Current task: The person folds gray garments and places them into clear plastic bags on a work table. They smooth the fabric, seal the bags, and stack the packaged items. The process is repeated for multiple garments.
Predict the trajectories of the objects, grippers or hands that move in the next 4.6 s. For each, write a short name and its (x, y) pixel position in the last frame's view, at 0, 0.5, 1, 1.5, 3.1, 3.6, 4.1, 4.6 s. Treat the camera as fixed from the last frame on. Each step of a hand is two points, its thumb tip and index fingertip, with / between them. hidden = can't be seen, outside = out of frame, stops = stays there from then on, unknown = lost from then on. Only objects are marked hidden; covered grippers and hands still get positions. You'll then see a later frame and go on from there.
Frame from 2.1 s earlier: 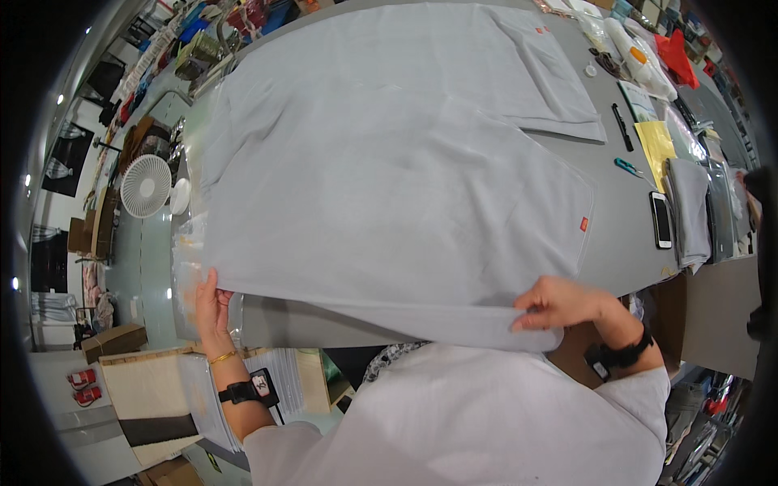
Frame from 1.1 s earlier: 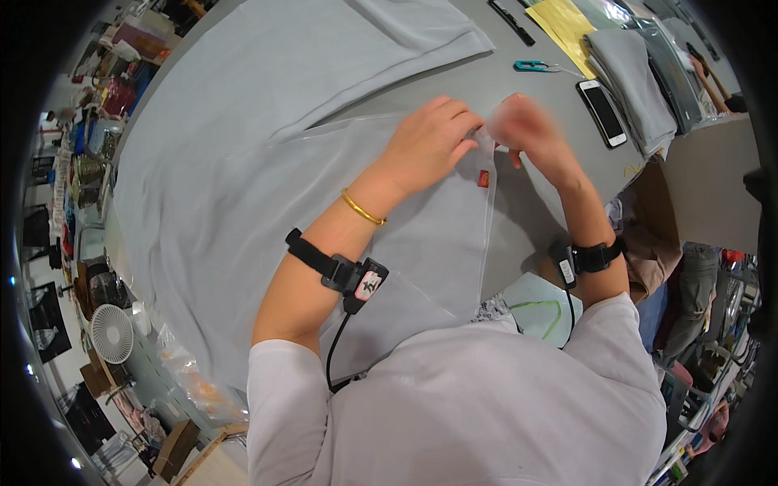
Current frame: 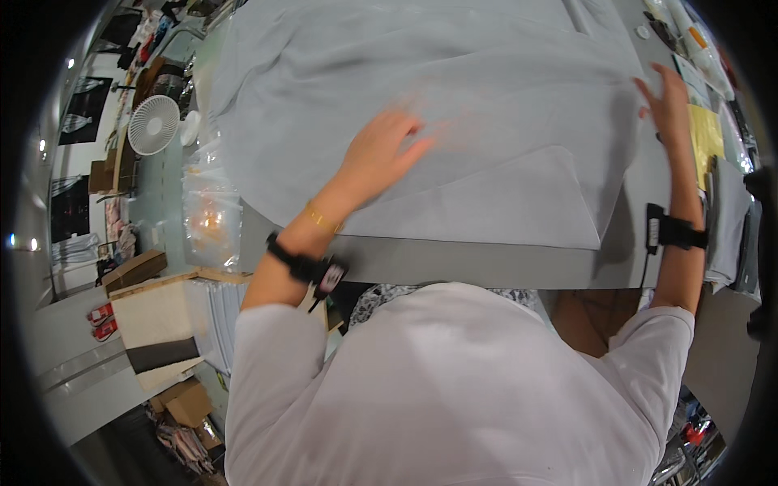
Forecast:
light gray garment: (432, 140) (423, 115) (427, 91) (346, 152) (338, 37) (296, 31) (196, 32) (375, 222)
left hand: (429, 146)/(424, 131) (312, 199)/(337, 203) (249, 88)/(254, 82) (191, 226)/(194, 232) unknown
right hand: (633, 80)/(644, 68) (616, 204)/(624, 201) (698, 294)/(702, 282) (690, 233)/(691, 225) unknown

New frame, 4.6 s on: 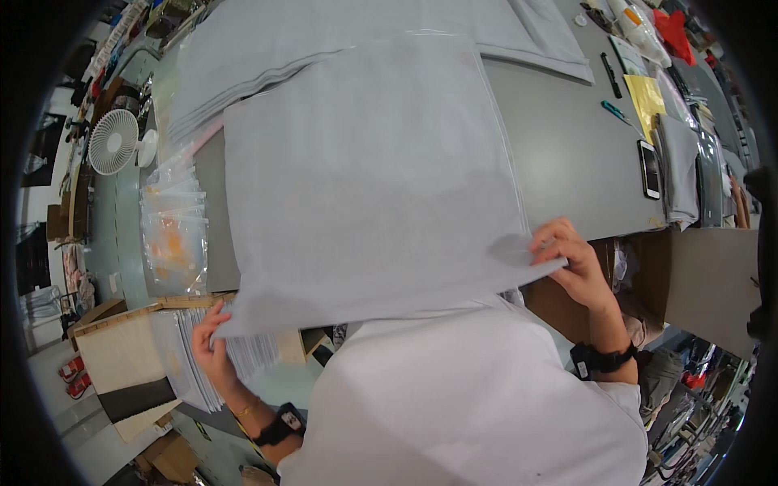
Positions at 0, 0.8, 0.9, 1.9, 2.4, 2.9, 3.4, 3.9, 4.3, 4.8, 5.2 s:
light gray garment: (371, 188) (363, 169) (353, 146) (362, 147) (353, 155) (353, 150) (381, 131) (401, 116) (401, 116) (395, 131) (402, 144)
clear plastic bag with gold logo: (174, 249) (174, 249) (174, 249) (174, 249) (174, 249) (174, 249) (181, 248) (297, 241) (336, 227) (188, 147) (293, 136)
left hand: (221, 330)/(214, 323) (244, 295)/(237, 279) (202, 248)/(203, 255) (296, 168)/(298, 161) (317, 183)/(300, 172) (178, 213)/(178, 213) (169, 223)/(166, 231) (268, 207)/(271, 204) (230, 225)/(226, 210) (147, 150)/(153, 128) (367, 175)/(342, 140)
right hand: (543, 269)/(535, 256) (516, 237)/(513, 219) (523, 149)/(524, 148) (394, 106)/(406, 75) (409, 168)/(407, 119) (316, 194)/(301, 154) (366, 174)/(334, 152) (277, 206)/(276, 190) (428, 181)/(450, 160) (416, 134)/(413, 92) (365, 183)/(364, 133)

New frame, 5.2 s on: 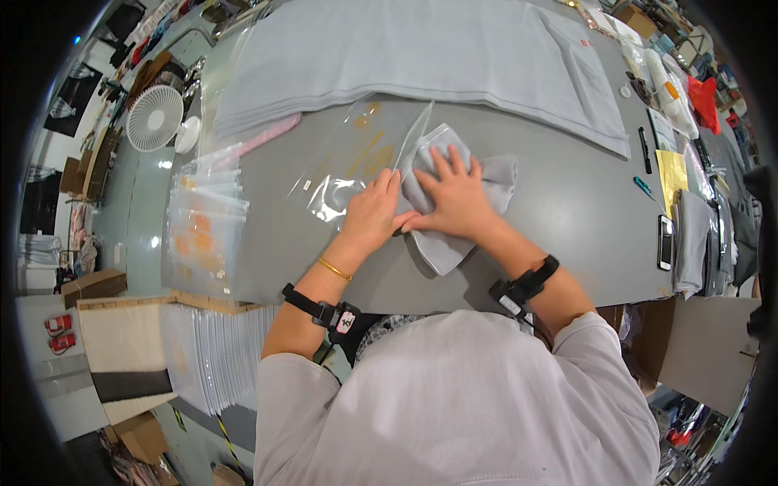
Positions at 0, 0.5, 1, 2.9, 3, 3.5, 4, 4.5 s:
light gray garment: (456, 194) (450, 232) (402, 192) (385, 182) (384, 181) (373, 184) (375, 183) (388, 183)
clear plastic bag with gold logo: (353, 164) (377, 187) (377, 179) (385, 183) (385, 182) (374, 184) (377, 181) (389, 183)
left hand: (416, 217)/(398, 179) (413, 240)/(415, 222) (396, 259)/(414, 225) (401, 225)/(398, 176) (401, 223)/(397, 175) (408, 230)/(411, 188) (371, 266)/(375, 256) (370, 272)/(369, 267)
right hand: (412, 223)/(419, 174) (427, 238)/(425, 216) (409, 233)/(387, 200) (413, 233)/(403, 178) (412, 232)/(400, 177) (437, 186)/(434, 145) (413, 208)/(406, 179) (413, 248)/(404, 244)

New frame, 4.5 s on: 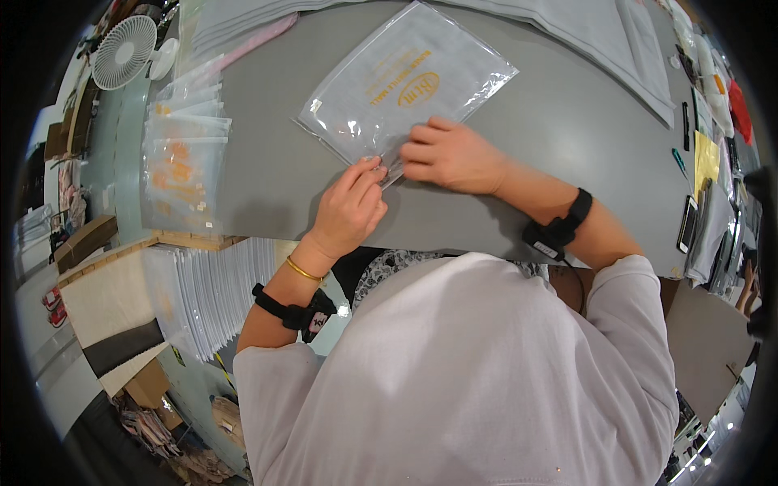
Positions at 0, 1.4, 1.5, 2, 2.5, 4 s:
light gray garment: (405, 94) (386, 89) (371, 97) (250, 320) (168, 324) (170, 315)
clear plastic bag with gold logo: (405, 94) (386, 89) (371, 97) (250, 320) (168, 324) (170, 315)
light gray garment: (559, 22) (559, 22) (559, 22) (559, 22) (559, 22) outside
left hand: (376, 197)/(374, 191) (412, 89)/(391, 54) (384, 94)/(368, 65) (268, 322)/(265, 306) (183, 268)/(165, 258) (289, 32)/(315, 29)
right hand: (429, 172)/(418, 166) (434, 75)/(419, 39) (433, 73)/(418, 38) (333, 220)/(297, 186) (375, 180)/(355, 164) (650, 181)/(652, 167)

